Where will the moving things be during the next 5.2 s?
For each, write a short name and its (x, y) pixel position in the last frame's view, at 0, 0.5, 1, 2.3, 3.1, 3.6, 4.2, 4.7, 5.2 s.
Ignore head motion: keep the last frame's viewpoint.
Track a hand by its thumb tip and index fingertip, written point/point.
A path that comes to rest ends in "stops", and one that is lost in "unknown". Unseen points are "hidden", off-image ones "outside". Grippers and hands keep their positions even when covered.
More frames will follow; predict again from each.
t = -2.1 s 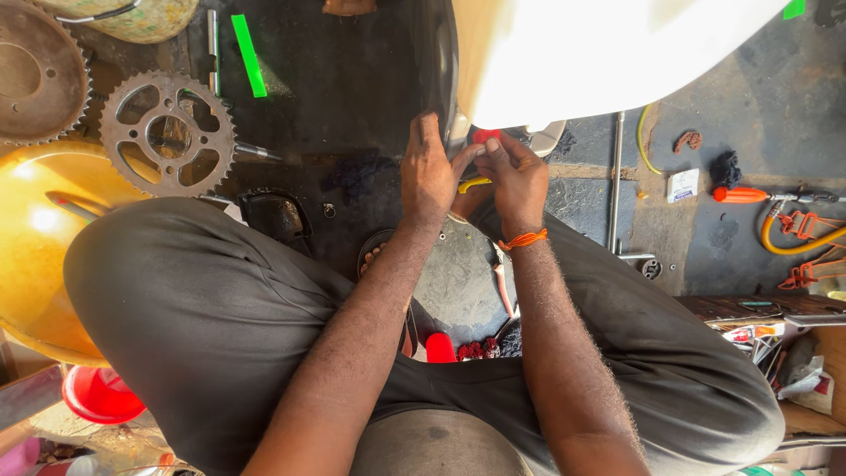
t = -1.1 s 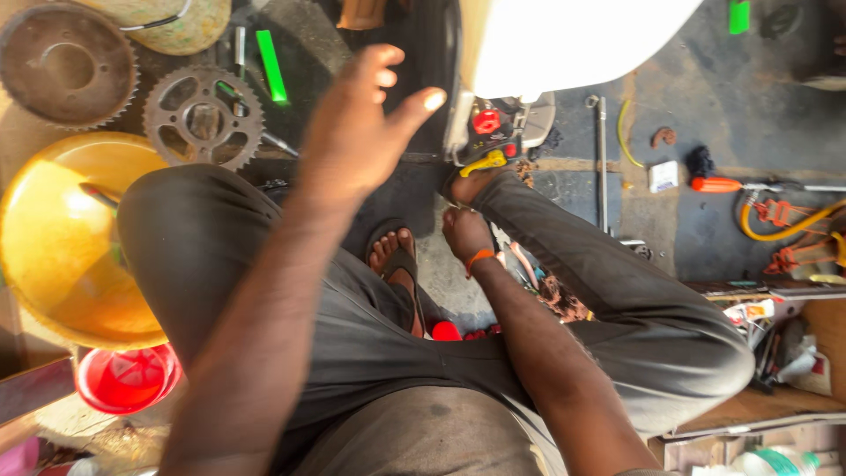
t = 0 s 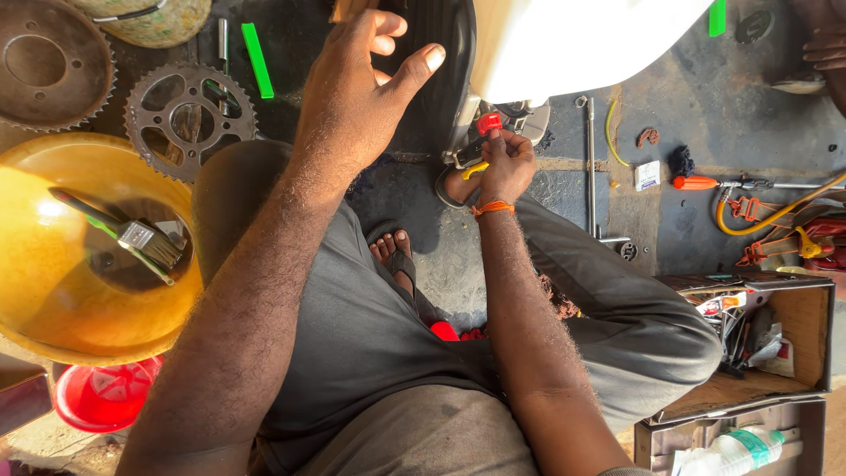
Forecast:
T-handle socket wrench: (591, 175) (591, 175) (591, 175) (592, 173) (605, 164) (587, 243) (523, 237) (515, 235) (524, 233)
left hand: (433, 57)/(394, 24) (434, 65)/(398, 29) (434, 63)/(397, 30) (399, 73)/(369, 43) (417, 88)/(383, 51) (559, 179)/(529, 189) (516, 175)/(528, 190) (508, 178)/(520, 184) (535, 216)/(546, 239)
right hand: (494, 123)/(497, 129) (494, 126)/(493, 131) (487, 124)/(477, 131) (568, 177)/(566, 188) (598, 181)/(609, 178) (658, 257)/(587, 257) (533, 310)/(546, 273) (530, 311)/(535, 273) (574, 299)/(520, 291)

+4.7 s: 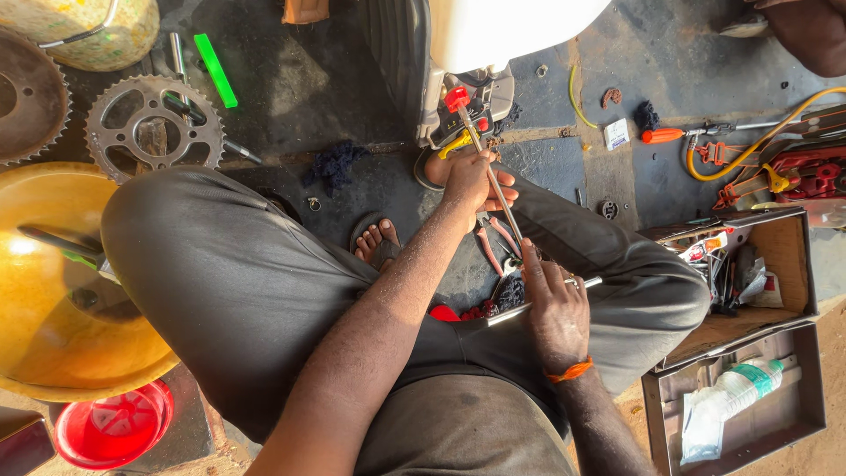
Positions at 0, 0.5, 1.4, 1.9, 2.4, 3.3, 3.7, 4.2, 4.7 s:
power sprayer with white tank: (486, 42) (486, 42) (486, 42) (486, 42) (486, 42) (486, 42) (486, 42) (486, 42) (494, 26)
T-handle socket wrench: (504, 205) (511, 202) (513, 199) (514, 202) (511, 203) (505, 202) (503, 200) (504, 199) (718, 255)
left hand: (487, 154)/(499, 159) (519, 188)/(533, 208) (515, 172)/(521, 192) (509, 167)/(516, 189) (506, 168)/(514, 188) (498, 166)/(511, 189) (498, 166)/(509, 187) (495, 160)/(507, 188) (438, 83)/(456, 98)
right hand: (529, 277)/(528, 239) (569, 258)/(516, 261) (573, 311)/(563, 258) (544, 319)/(524, 292) (558, 286)/(566, 270) (530, 261)/(534, 250) (529, 256)/(518, 259) (534, 256)/(518, 255) (754, 329)/(725, 325)

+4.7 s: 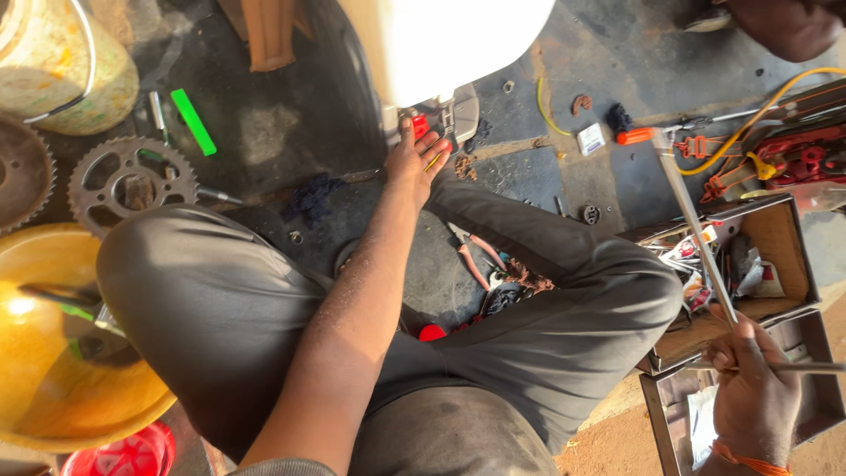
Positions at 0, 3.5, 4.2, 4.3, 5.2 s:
power sprayer with white tank: (443, 56) (433, 105) stops
T-handle socket wrench: (701, 251) (508, 284) (508, 284) (508, 284) hidden
small metal nut: (295, 237) (295, 237) hidden hidden (432, 214)
left hand: (404, 111)/(425, 122) (273, 94)/(251, 103) (317, 235)/(287, 230) (325, 224)/(299, 226) (427, 218)/(425, 200)
right hand: (741, 325)/(712, 322) (460, 226)/(471, 209) (457, 223)/(470, 206) (457, 214)/(466, 197) (436, 204)/(424, 206)

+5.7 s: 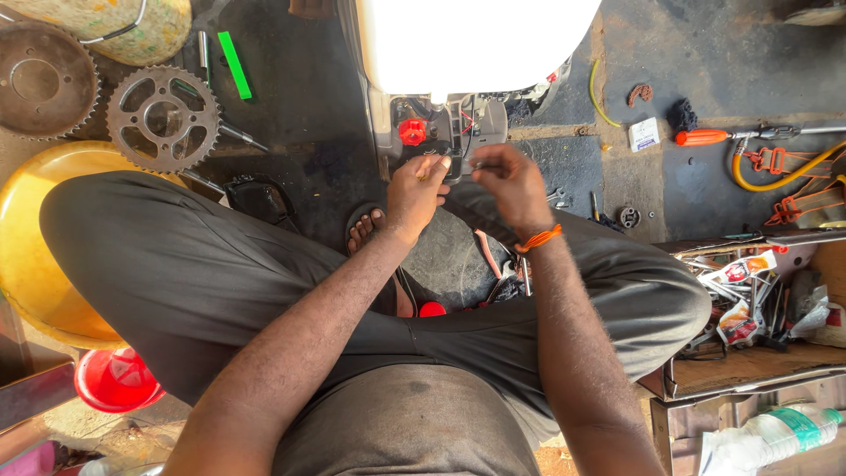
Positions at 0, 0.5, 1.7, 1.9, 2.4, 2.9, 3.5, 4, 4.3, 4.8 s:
power sprayer with white tank: (465, 56) (475, 48) (480, 41) (482, 40) (491, 26) (489, 30) (488, 34) (488, 28) stops
left hand: (443, 161)/(441, 159) (426, 166)/(423, 173) (433, 168)/(434, 177) (438, 167)/(439, 176) (443, 160)/(444, 168) (435, 159)/(438, 166) (443, 154)/(449, 162) (438, 151)/(451, 163) (440, 150)/(452, 161) (442, 150)/(448, 154)
right hand: (472, 175)/(471, 155) (460, 125)/(466, 118) (439, 111)/(456, 104) (442, 120)/(461, 121) (448, 120)/(448, 117) (444, 109)/(446, 117) (439, 114)/(438, 112) (441, 118)/(437, 118) (441, 120)/(439, 116) (439, 121)/(440, 110)

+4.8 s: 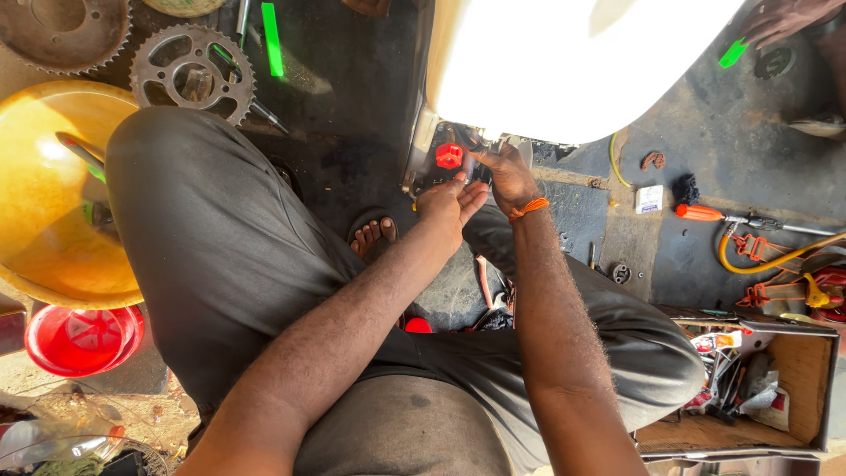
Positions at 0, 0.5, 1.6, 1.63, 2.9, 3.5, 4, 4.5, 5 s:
power sprayer with white tank: (550, 75) (550, 80) (553, 80) (554, 79) (554, 81) (564, 75) (560, 80) (573, 66) (579, 64)
left hand: (463, 173)/(467, 178) (472, 182)/(458, 181) (472, 165)/(470, 175) (471, 166)/(469, 176) (459, 172)/(458, 182) (480, 180)/(480, 183) (478, 179)/(474, 174) (476, 183)/(465, 165) (470, 175)/(437, 169)
right hand: (470, 147)/(469, 134) (468, 147)/(470, 135) (475, 154)/(477, 152) (477, 155)/(477, 155) (467, 158)/(477, 148) (475, 161)/(475, 146) (477, 155)/(492, 153) (476, 152)/(493, 149) (482, 151)/(481, 138)

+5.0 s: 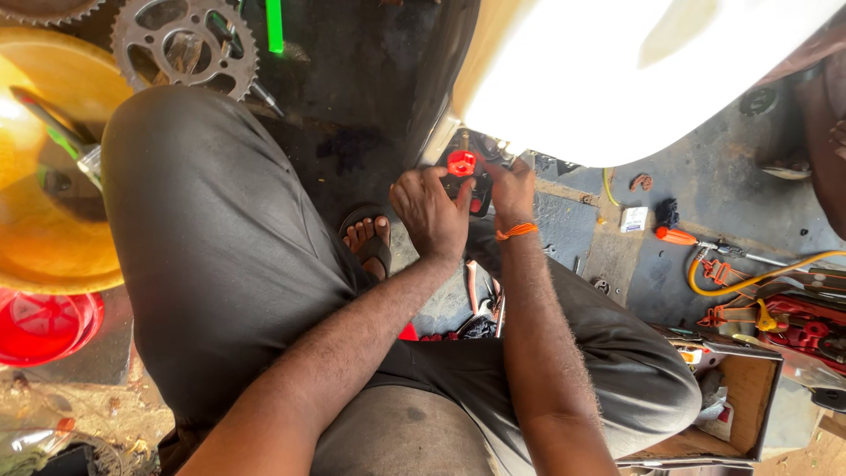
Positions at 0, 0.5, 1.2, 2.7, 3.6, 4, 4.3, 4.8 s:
power sprayer with white tank: (595, 85) (603, 67) (618, 72) (619, 76) (585, 101) (564, 103) stops
left hand: (473, 183)/(440, 173) (476, 193)/(472, 167) (481, 209)/(474, 191) (484, 228)/(472, 183) (471, 222)/(472, 169) (461, 213)/(464, 173) stops
right hand: (486, 158)/(485, 144) (493, 139)/(502, 134) (506, 149)/(519, 145) (502, 147)/(510, 152) (489, 166)/(493, 152) (482, 132)/(506, 160) (484, 143)/(504, 160) (482, 142)/(499, 148)

